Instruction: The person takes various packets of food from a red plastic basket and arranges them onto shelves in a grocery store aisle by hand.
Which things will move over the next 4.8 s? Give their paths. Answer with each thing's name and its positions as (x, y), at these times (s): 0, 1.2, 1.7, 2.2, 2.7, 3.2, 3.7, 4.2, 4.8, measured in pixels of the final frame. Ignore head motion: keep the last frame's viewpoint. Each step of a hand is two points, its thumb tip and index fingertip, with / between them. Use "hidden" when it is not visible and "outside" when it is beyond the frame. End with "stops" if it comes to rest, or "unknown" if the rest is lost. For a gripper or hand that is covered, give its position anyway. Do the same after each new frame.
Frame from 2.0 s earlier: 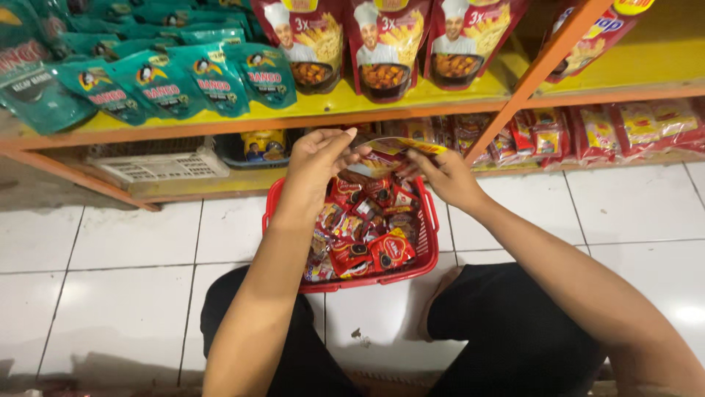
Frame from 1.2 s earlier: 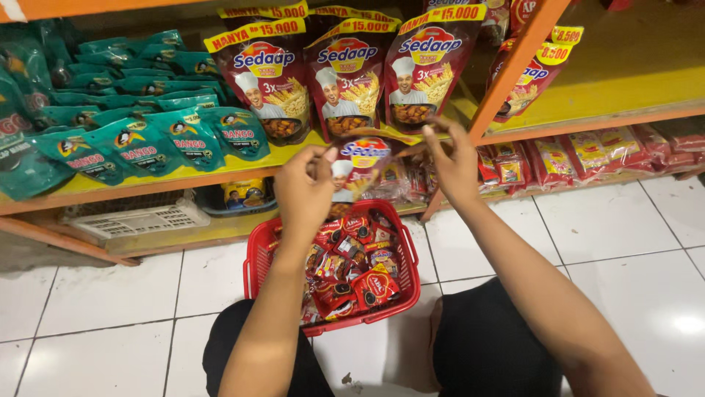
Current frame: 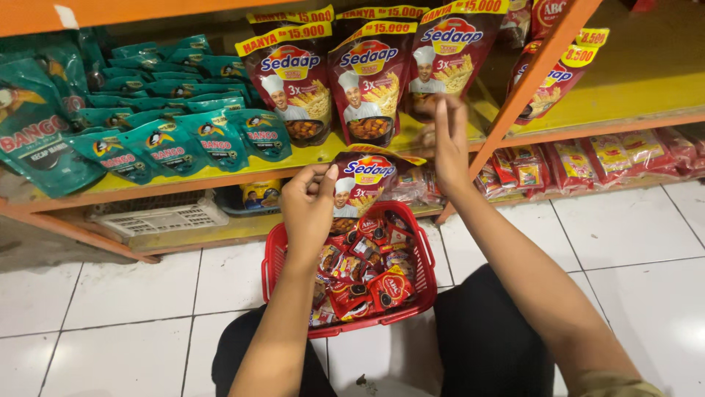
large maroon Sedaap pouch: (361, 185) (434, 85) (430, 85) (433, 84) (435, 84) (436, 84) (437, 85) (391, 145) (391, 145)
large maroon Sedaap pouch: (446, 64) (453, 24) (453, 24) (453, 24) (453, 24) (453, 24) (453, 24) hidden hidden
left hand: (333, 170)/(335, 172) (409, 148)/(397, 104) (406, 154)/(407, 111) (399, 164)/(425, 112) (396, 164)/(423, 110) (397, 167)/(421, 109) (395, 166)/(422, 112) (379, 177)/(397, 144) (344, 274)/(339, 250)
right hand: (441, 115)/(439, 104) (431, 128)/(470, 90) (430, 152)/(461, 103) (426, 148)/(442, 138) (429, 147)/(442, 142) (446, 141)/(459, 124) (455, 130)/(459, 127) (457, 128)/(475, 124) (375, 268)/(352, 246)

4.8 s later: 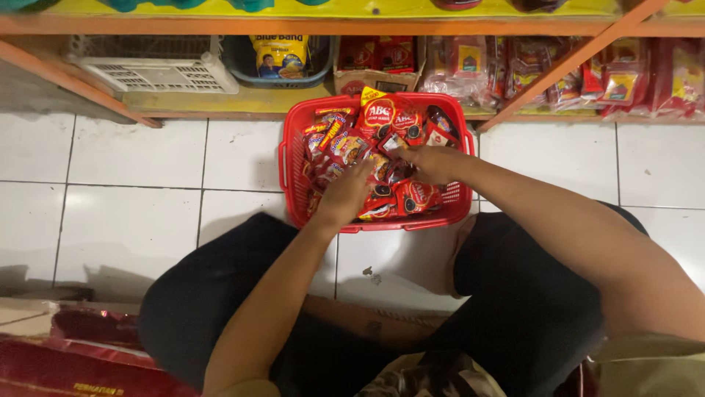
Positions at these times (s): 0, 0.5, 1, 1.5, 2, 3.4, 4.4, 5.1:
small maroon Sedaap pouch: (441, 127) (441, 127) (441, 127) (441, 127) (436, 127) (439, 121) outside outside
left hand: (375, 183)/(374, 156) (371, 217)/(370, 179) (358, 184)/(355, 152) (362, 187)/(367, 163) (346, 182)/(335, 172) (416, 181)/(394, 122) (679, 76)/(655, 2) (677, 91)/outside
right hand: (410, 183)/(389, 153) (435, 175)/(421, 135) (439, 167)/(421, 132) (431, 165)/(416, 143) (445, 154)/(433, 133) (452, 122)/(448, 128) outside outside

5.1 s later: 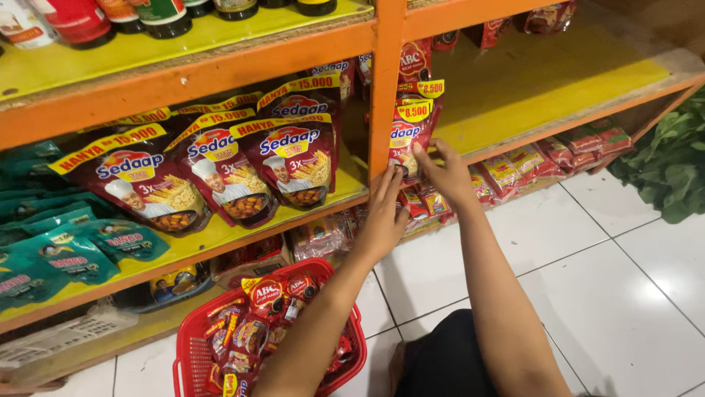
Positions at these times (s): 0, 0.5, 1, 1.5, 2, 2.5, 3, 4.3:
small maroon Sedaap pouch: (404, 141) (399, 138) (403, 140) (399, 139) (400, 137) (395, 126) (396, 121) (367, 127)
small maroon Sedaap pouch: (424, 114) (424, 114) (423, 116) (439, 122) (442, 120) (442, 120) (442, 120) (421, 126)
left hand: (407, 208)/(399, 170) (401, 215)/(405, 174) (406, 218)/(411, 175) (417, 215)/(412, 174) (419, 213)/(412, 178) (416, 218)/(399, 179) (415, 219)/(398, 183) (432, 191)/(391, 156)
right hand: (417, 150)/(417, 150) (407, 158)/(408, 156) (417, 146)/(416, 141) (450, 133)/(454, 129) (408, 152)/(420, 131) (400, 140)/(403, 129) (399, 137)/(400, 134) (431, 138)/(442, 132)

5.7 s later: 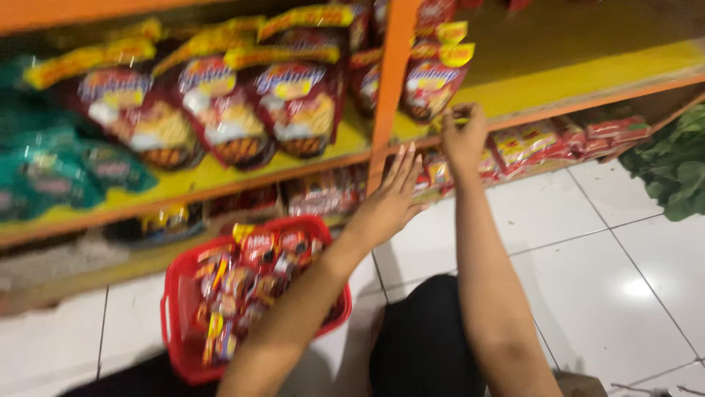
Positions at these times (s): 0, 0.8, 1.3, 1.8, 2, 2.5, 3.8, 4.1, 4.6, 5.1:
red plastic basket: (256, 298) (243, 292) (237, 283) (291, 275) (340, 260) (375, 254) (416, 253) (420, 252) (444, 239) (482, 233)
left hand: (427, 208)/(416, 157) (193, 314)/(157, 296) (182, 305)/(144, 291) (238, 300)/(234, 302) (293, 296)/(289, 295) (320, 264)/(316, 250) (368, 284)/(394, 267) (373, 280)/(399, 265) (398, 266)/(423, 252) (435, 258)/(465, 244)
right hand: (447, 109)/(458, 107) (320, 260)/(318, 221) (333, 254)/(339, 234) (373, 230)/(386, 214) (350, 216)/(370, 198) (342, 282)/(363, 274) (374, 295)/(406, 302) (378, 289)/(411, 299) (401, 273)/(436, 276) (426, 268)/(467, 265)

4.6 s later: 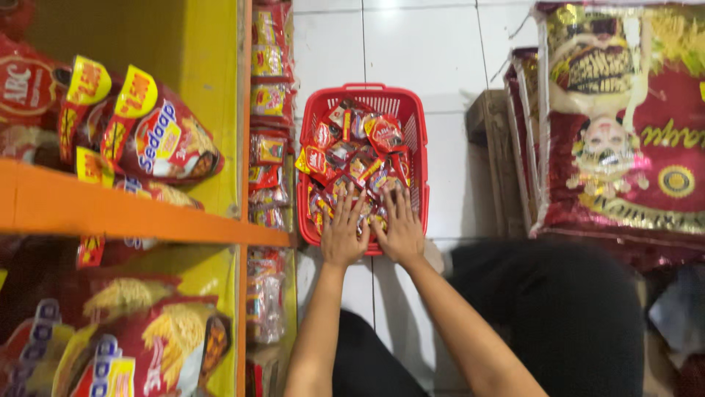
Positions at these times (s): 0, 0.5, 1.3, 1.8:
red plastic basket: (362, 169) (368, 132) (387, 160) (384, 157)
left hand: (365, 220)/(362, 191) (370, 181)/(369, 148) (401, 222)/(390, 190) (384, 224)/(381, 191)
right hand: (372, 219)/(387, 187) (373, 191)/(384, 153) (402, 212)/(419, 177) (392, 214)/(400, 185)

